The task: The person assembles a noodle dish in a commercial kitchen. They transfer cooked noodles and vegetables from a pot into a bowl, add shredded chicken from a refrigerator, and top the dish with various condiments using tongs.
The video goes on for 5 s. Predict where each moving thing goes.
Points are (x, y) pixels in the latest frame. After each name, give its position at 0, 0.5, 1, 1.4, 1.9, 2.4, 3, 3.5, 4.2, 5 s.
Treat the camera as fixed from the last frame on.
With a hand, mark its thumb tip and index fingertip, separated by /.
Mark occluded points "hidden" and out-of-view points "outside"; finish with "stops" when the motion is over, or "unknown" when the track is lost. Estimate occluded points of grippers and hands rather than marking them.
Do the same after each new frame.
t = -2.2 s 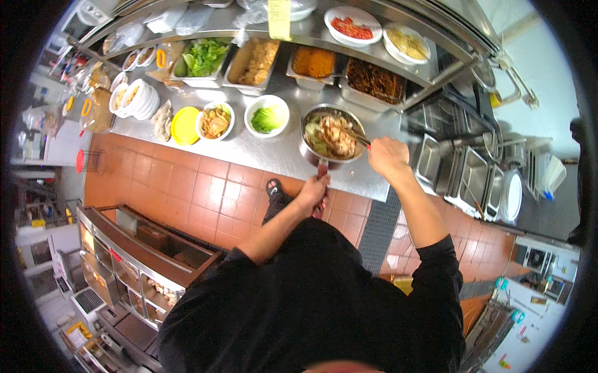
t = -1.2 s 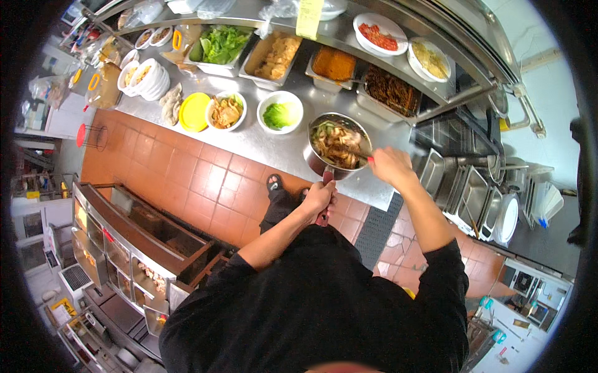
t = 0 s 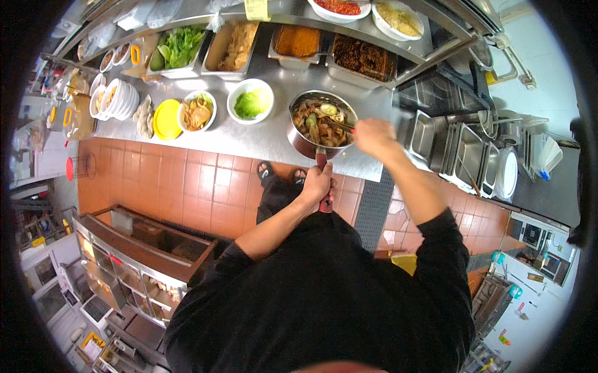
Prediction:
steel saucepan with reddish handle: (322, 124) (319, 133) (317, 138) (319, 124) (325, 126) (328, 122) (323, 129) (314, 134) (325, 116) (319, 123)
metal tongs with red grips: (345, 127) (343, 140) (346, 143) (329, 137) (338, 136) (341, 132) (344, 143) (346, 148) (334, 150) (343, 136)
left hand: (325, 156)/(327, 169) (316, 164)/(317, 175) (316, 171)/(315, 184) (310, 172)/(309, 182) (310, 170)/(312, 180) (313, 168)/(312, 180) (312, 168)/(309, 180) (311, 169)/(312, 179) (311, 157)/(308, 167) (311, 167)/(310, 177)
right hand: (351, 135)/(358, 139) (356, 147)/(358, 150) (353, 147)/(359, 151) (339, 147)/(348, 149) (343, 148)/(353, 153) (350, 151)/(357, 153) (347, 151)/(357, 156) (351, 153)/(359, 157) (345, 161)/(351, 162) (349, 150)/(351, 152)

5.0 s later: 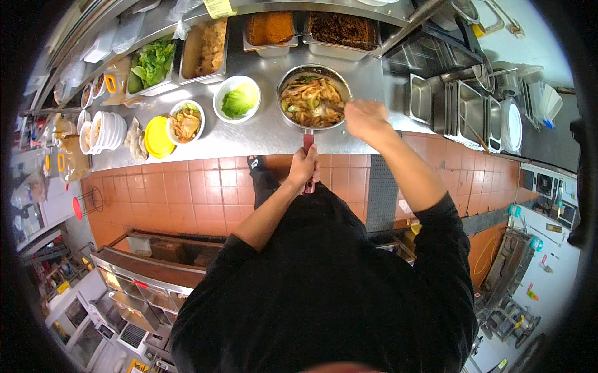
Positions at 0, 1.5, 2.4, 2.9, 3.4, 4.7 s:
steel saucepan with reddish handle: (314, 98) (319, 92) (309, 96) (313, 95) (310, 102) (307, 116)
metal tongs with red grips: (343, 106) (334, 124) (328, 122) (325, 122) (328, 120) (350, 121)
left hand: (316, 145)/(316, 156) (315, 140)/(318, 149) (306, 143)/(307, 153) (309, 143)/(313, 155) (305, 150)/(309, 159) (303, 162)/(306, 171)
right hand: (352, 120)/(355, 121) (353, 134)/(358, 137) (346, 136)/(350, 138) (341, 130)/(346, 131) (343, 132)/(348, 135) (359, 130)/(367, 131)

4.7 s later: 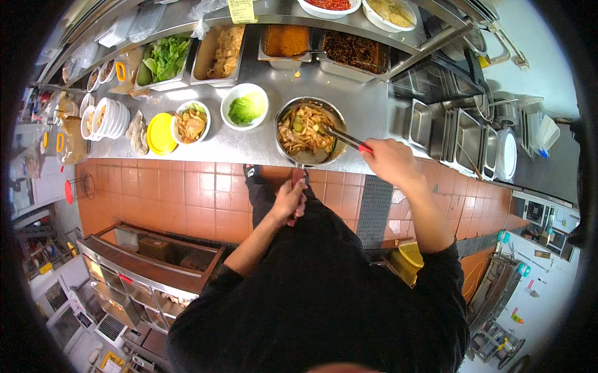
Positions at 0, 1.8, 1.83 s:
steel saucepan with reddish handle: (310, 131) (299, 109) (299, 110)
metal tongs with red grips: (353, 142) (426, 294) (422, 294)
left hand: (302, 177)/(304, 186) (273, 148)/(273, 157) (274, 148)/(273, 157)
right hand: (361, 151)/(368, 152) (426, 291)/(421, 289) (421, 291)/(416, 290)

